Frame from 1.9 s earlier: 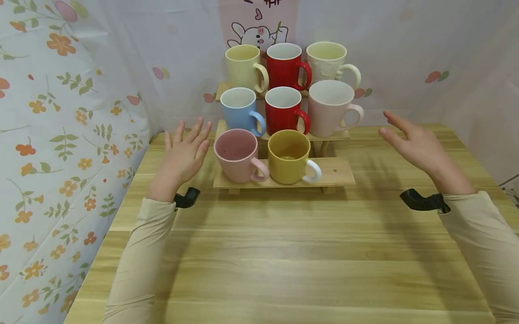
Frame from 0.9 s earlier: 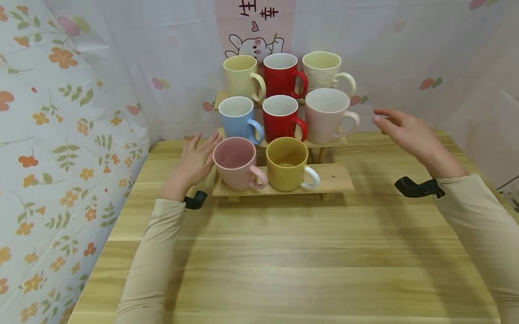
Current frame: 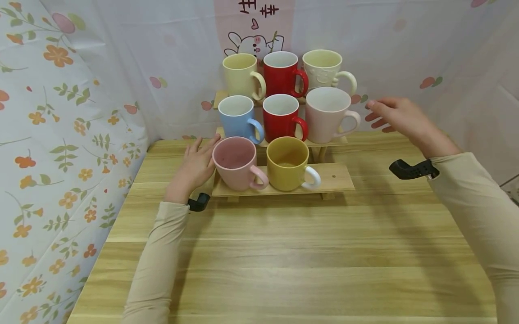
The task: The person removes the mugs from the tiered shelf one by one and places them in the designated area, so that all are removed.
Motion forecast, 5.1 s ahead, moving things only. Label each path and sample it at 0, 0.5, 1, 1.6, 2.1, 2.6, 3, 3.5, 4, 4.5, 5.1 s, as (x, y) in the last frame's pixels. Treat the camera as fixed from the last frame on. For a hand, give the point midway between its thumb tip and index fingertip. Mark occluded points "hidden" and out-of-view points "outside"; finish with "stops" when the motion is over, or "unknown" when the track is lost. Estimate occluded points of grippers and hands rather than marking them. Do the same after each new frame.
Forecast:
cream embossed mug: (323, 69) (323, 69) (323, 69) (323, 69) (323, 69) (323, 70) (328, 70) (346, 68) (365, 73) (367, 92) (358, 116)
right hand: (370, 103) (368, 98) (364, 89) (359, 81) (348, 79) (348, 82) (354, 82) (375, 78) (393, 83) (390, 103) (376, 128)

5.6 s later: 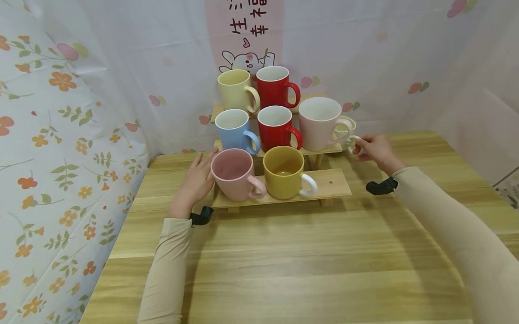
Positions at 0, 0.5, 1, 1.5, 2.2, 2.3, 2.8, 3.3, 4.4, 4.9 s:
cream embossed mug: (341, 131) (336, 137) (332, 137) stops
right hand: (359, 143) (350, 148) (344, 149) (342, 149) (351, 135) (351, 133) (350, 121) (348, 111) (334, 87) (324, 80)

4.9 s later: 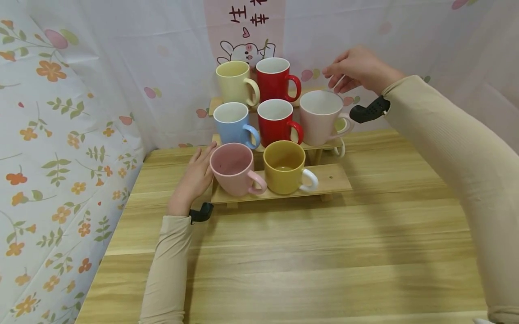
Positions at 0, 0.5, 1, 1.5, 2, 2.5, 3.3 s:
red mug with white inside: (273, 79) (273, 79) (273, 79) (273, 79) (272, 79) (274, 78) (289, 69)
right hand: (327, 73) (317, 71) (302, 74) (290, 80) (290, 81) (291, 79) (305, 70)

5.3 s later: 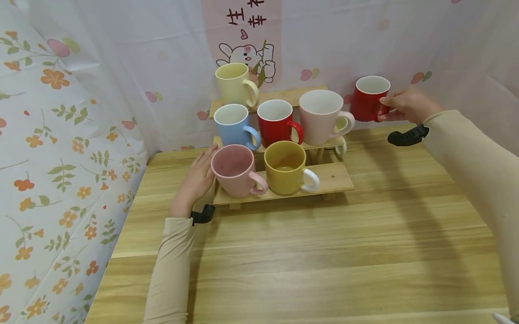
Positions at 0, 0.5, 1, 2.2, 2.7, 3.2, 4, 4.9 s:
red mug with white inside: (369, 98) (368, 115) (362, 126) stops
right hand: (381, 105) (378, 123) (372, 133) (369, 133) (382, 129) (376, 121) (362, 97) (343, 76)

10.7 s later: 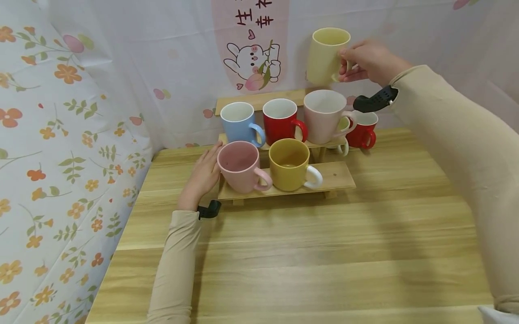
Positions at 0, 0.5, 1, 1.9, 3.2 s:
plain pale yellow mug: (327, 56) (353, 54) (378, 62) (405, 94) (391, 125)
right hand: (342, 59) (367, 57) (393, 67) (417, 101) (399, 130)

